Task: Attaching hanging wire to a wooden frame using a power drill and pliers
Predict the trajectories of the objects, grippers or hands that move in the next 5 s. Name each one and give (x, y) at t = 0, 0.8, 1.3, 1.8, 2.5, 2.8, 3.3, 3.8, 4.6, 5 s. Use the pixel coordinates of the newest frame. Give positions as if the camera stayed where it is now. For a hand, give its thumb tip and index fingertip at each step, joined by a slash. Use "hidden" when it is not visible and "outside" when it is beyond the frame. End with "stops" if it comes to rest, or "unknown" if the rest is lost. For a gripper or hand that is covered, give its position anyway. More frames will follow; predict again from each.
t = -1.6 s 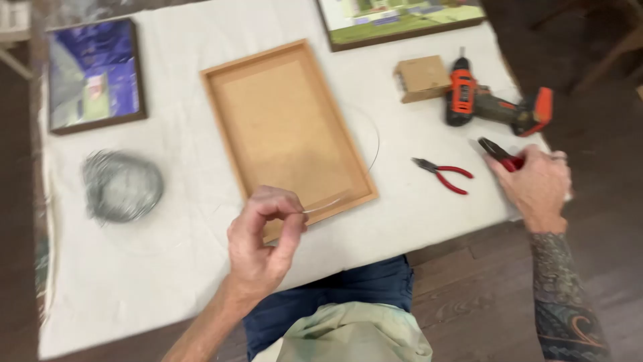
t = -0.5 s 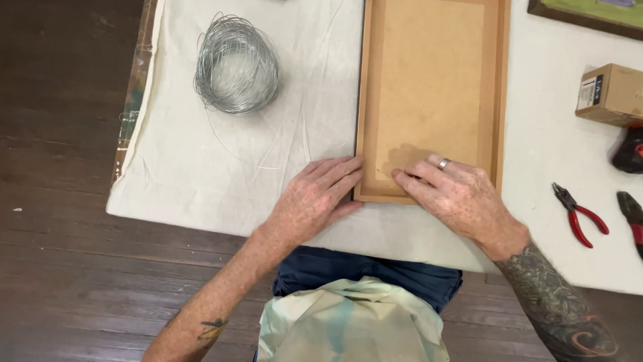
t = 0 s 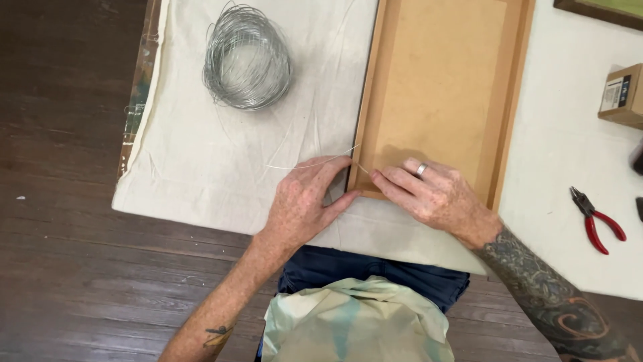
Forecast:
length of thin silver wire: (427, 171) (438, 167) (440, 166) (474, 188) (469, 193) (456, 192) stops
left hand: (355, 192)/(353, 160) (361, 196)/(361, 166) (365, 195)/(362, 166) (370, 195)/(364, 167) (371, 197)/(366, 170) stops
right hand: (383, 181)/(382, 181) (384, 178)/(385, 180) (403, 183)/(402, 180) (513, 194)/(511, 185) (508, 195)/(507, 197) (505, 196)/(504, 196) (504, 195)/(503, 197) (504, 197)/(504, 197) (504, 197)/(504, 198) (504, 198)/(510, 202)

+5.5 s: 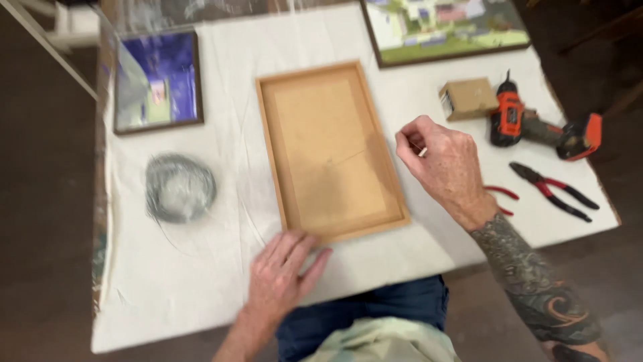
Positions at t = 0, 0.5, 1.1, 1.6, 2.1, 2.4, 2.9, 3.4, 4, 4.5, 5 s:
length of thin silver wire: (347, 159) (371, 142) (405, 118) (434, 128) (453, 147) (464, 155) (459, 153) (456, 132) (444, 167) (468, 197) (475, 222)
small red-handled needle-nose pliers: (494, 196) (494, 196) (494, 196) (512, 184) (420, 206) (421, 208) (420, 210) (406, 202) (395, 209) (397, 222) (393, 220)
left hand: (327, 254)/(319, 241) (365, 157)/(362, 123) (382, 177)/(386, 165) (400, 192)/(400, 170) (406, 206)/(411, 177) (407, 213)/(414, 184) (403, 215)/(411, 187) (411, 215)/(398, 197) (399, 213)/(396, 219) (410, 226)/(411, 238) (403, 226)/(408, 234)
right hand: (400, 133)/(406, 140) (383, 155)/(381, 147) (476, 194)/(485, 173) (496, 186)/(483, 187) (409, 211)/(415, 214) (406, 212)/(407, 199) (404, 214)/(402, 200) (439, 192)/(402, 173) (451, 201)/(443, 196) (421, 198)/(410, 193) (419, 196)/(410, 199)

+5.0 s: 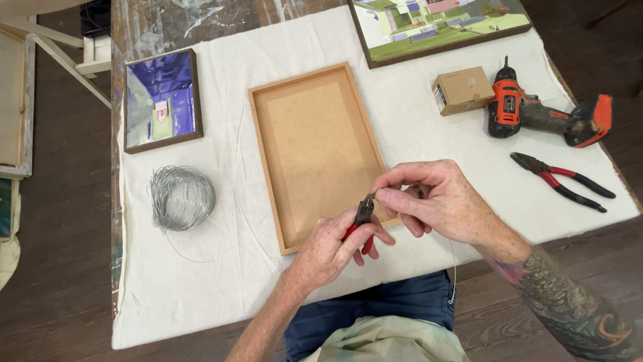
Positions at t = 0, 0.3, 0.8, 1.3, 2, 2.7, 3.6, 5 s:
length of thin silver wire: (442, 219) (446, 224) (448, 242) (447, 210) (465, 221) (467, 229) (474, 241) (471, 223)
small red-handled needle-nose pliers: (361, 221) (362, 222) (357, 218) (352, 214) (371, 238) (365, 223) (367, 222) (372, 219)
left hand: (371, 226)/(379, 234) (370, 227)/(377, 236) (366, 220)/(366, 235) (360, 218)/(356, 228) (384, 242)/(374, 259) (374, 229)/(368, 238) (376, 225)/(374, 244) (380, 225)/(367, 232)
right hand: (385, 196)/(378, 199) (385, 197)/(376, 198) (380, 199)/(373, 195) (382, 208)/(386, 199) (384, 188)/(375, 186) (391, 207)/(388, 190) (396, 215)/(390, 203) (403, 210)/(403, 224)

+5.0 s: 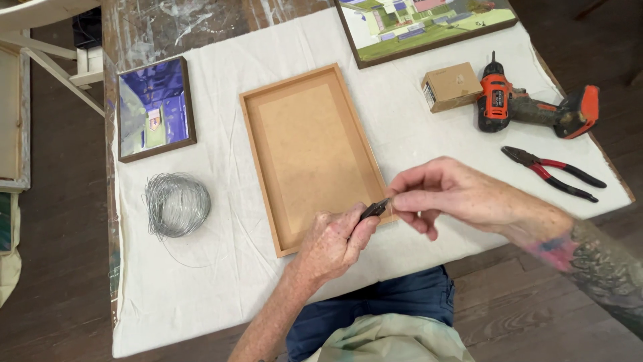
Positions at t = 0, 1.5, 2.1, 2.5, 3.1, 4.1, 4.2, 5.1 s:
length of thin silver wire: (462, 216) (476, 229) (467, 237) (472, 242) (477, 248) (476, 231) (477, 226) (486, 211)
small red-handled needle-nose pliers: (366, 216) (367, 214) (367, 215) (370, 216) (374, 214) (370, 211) (371, 211) (381, 214)
left hand: (373, 222)/(361, 230) (372, 219)/(364, 232) (374, 218)/(368, 236) (378, 220)/(376, 236) (380, 219)/(373, 233) (375, 215)/(369, 234) (375, 215)/(370, 236) (371, 203)/(394, 232)
right hand: (394, 205)/(395, 219) (395, 202)/(393, 192) (400, 207)/(397, 188) (404, 207)/(401, 195) (403, 204)/(397, 214) (399, 199)/(404, 178) (408, 197)/(398, 186) (438, 167)/(415, 148)

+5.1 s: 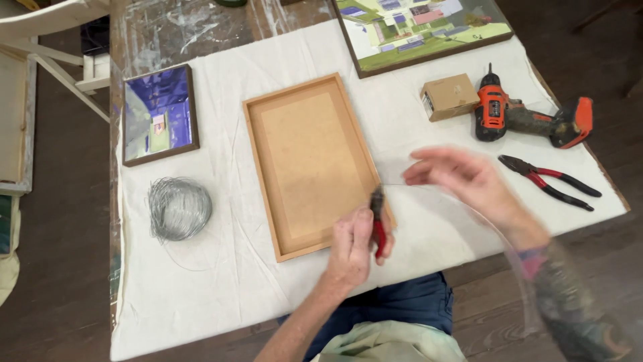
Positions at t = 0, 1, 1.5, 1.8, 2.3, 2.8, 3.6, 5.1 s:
length of thin silver wire: (480, 216) (395, 163) (365, 145) (368, 127) (379, 130) (335, 151) (350, 164) (337, 141)
small red-handled needle-nose pliers: (378, 219) (403, 227) (396, 202) (392, 202) (387, 202) (383, 206) (388, 216) (412, 215)
left hand: (368, 208)/(391, 236) (373, 213)/(377, 203) (373, 191)/(369, 180) (378, 192)/(373, 182) (376, 200)/(369, 175) (373, 204)/(369, 182) (372, 210)/(365, 184) (368, 194)/(366, 185)
right hand: (433, 173)/(412, 154) (391, 235)/(379, 238) (390, 209)/(386, 207) (384, 204)/(381, 206) (379, 210)/(389, 212) (378, 215)/(388, 218) (371, 213)/(396, 233) (378, 209)/(381, 204)

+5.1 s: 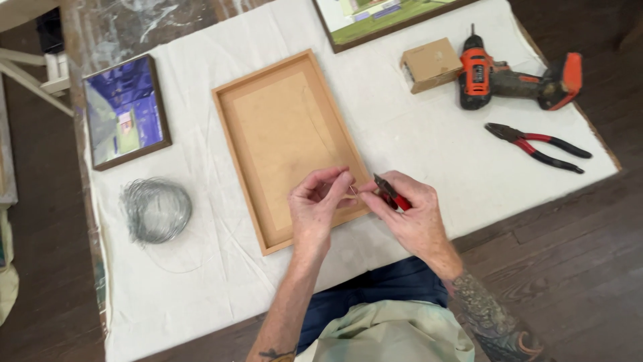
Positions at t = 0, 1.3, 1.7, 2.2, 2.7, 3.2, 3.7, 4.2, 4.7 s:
length of thin silver wire: (309, 123) (343, 165) (357, 146) (368, 137) (387, 134) (441, 163) (495, 160) (506, 166) (494, 209)
small red-handled needle-nose pliers: (393, 196) (403, 199) (432, 193) (465, 159) (469, 162) stops
large red and black pliers: (532, 142) (532, 142) (532, 142) (532, 142) (532, 142) (556, 132) (457, 169) (457, 168) (424, 172)
left hand: (349, 176)/(346, 167) (364, 215)/(365, 205) (374, 211)/(374, 201) (374, 210)/(376, 202) (380, 212)/(384, 204) (391, 208)/(402, 203) (398, 204)/(407, 195) (397, 201)/(393, 194) (384, 174)/(388, 168)
right hand: (359, 193)/(361, 186) (384, 207)/(380, 208) (408, 197)/(407, 195) (447, 163)/(449, 157) (462, 162)/(469, 144) (548, 141)/(562, 126) (422, 183)/(433, 168) (419, 174)/(432, 164) (415, 174)/(400, 168)

